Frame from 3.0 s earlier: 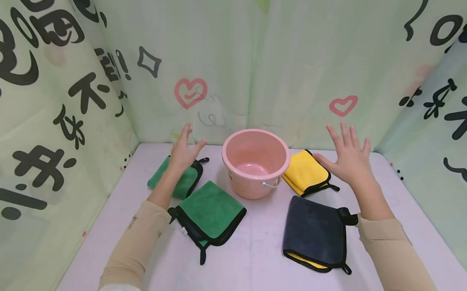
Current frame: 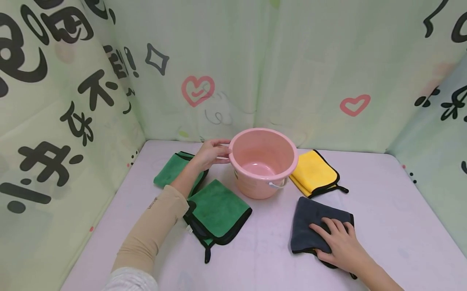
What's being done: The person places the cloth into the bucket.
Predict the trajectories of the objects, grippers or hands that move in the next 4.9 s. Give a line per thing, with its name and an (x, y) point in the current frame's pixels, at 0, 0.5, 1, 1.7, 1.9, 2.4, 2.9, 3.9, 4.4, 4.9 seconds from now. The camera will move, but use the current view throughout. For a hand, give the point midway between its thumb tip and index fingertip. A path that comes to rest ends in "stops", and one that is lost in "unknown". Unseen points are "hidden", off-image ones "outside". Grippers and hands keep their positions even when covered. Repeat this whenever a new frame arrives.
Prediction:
dark gray cloth: (322, 230) (322, 227) (323, 225) (326, 193) (329, 177) (308, 145) (270, 143) (258, 146) (259, 151) (258, 156)
right hand: (317, 235) (317, 235) (319, 231) (324, 197) (332, 185) (312, 154) (276, 147) (256, 158) (255, 160) (256, 165)

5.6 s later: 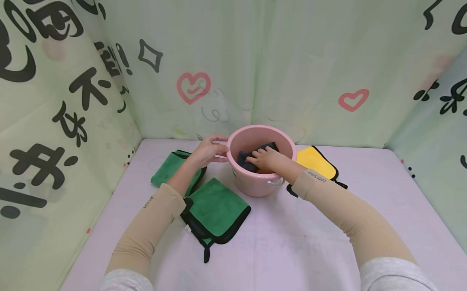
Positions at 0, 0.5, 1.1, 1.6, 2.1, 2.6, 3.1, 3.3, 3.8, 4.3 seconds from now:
yellow cloth: (317, 164) (317, 164) (317, 164) (317, 164) (317, 164) (310, 167) (309, 164) (309, 163) (309, 160) (311, 153)
right hand: (256, 167) (256, 162) (283, 135) (313, 143) (309, 168) (306, 176) (305, 175) (305, 173) (308, 168) (319, 155)

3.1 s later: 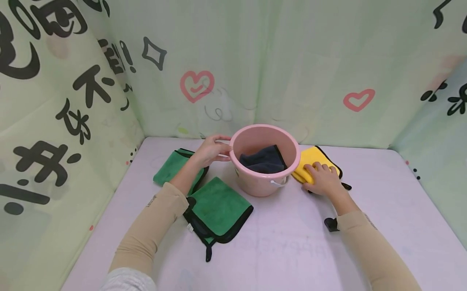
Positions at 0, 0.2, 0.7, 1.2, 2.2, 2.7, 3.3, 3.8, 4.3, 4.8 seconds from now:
yellow cloth: (315, 166) (316, 165) (316, 162) (319, 155) (294, 129) (267, 143) (258, 149) (258, 152) (262, 155) (263, 157)
right hand: (309, 175) (309, 173) (312, 168) (323, 156) (306, 133) (280, 146) (265, 152) (260, 155) (260, 162) (261, 165)

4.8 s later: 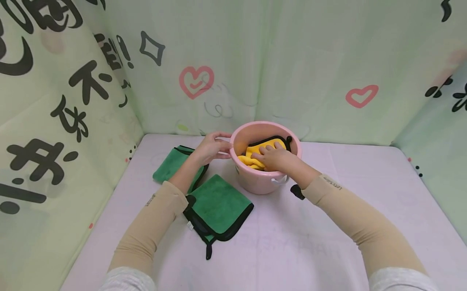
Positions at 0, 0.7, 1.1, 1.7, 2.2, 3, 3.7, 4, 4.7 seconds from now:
left hand: (239, 140) (239, 140) (239, 140) (239, 141) (239, 140) (238, 140) (227, 176) (227, 197) (221, 215)
right hand: (261, 162) (275, 126) (306, 113) (304, 139) (302, 143) stops

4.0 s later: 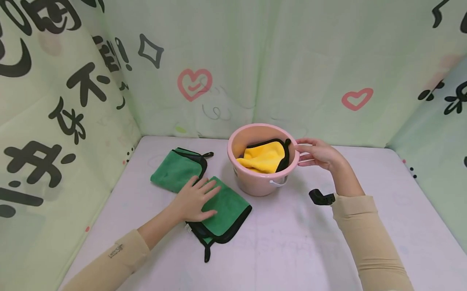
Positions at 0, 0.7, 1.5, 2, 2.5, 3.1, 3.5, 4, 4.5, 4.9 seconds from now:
green cloth with black trim: (217, 210) (217, 209) (220, 206) (220, 202) (214, 177) (212, 135) (241, 136) (261, 146) (265, 151) (266, 155)
left hand: (225, 198) (219, 217) (223, 212) (223, 207) (215, 183) (216, 141) (243, 141) (266, 149) (273, 152) (275, 156)

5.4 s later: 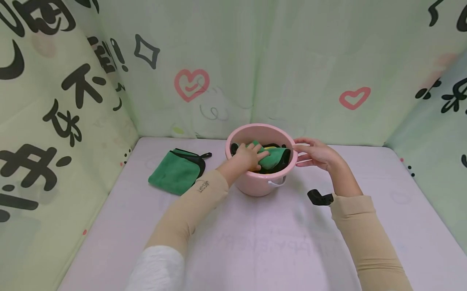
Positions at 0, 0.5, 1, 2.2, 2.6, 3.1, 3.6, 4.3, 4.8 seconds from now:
green cloth with black trim: (177, 171) (177, 171) (177, 171) (177, 171) (180, 172) (180, 171) (182, 169) (185, 157) (200, 128)
left hand: (271, 159) (270, 158) (254, 145) (183, 172) (183, 178) (185, 176) (188, 173) (189, 157) (198, 129)

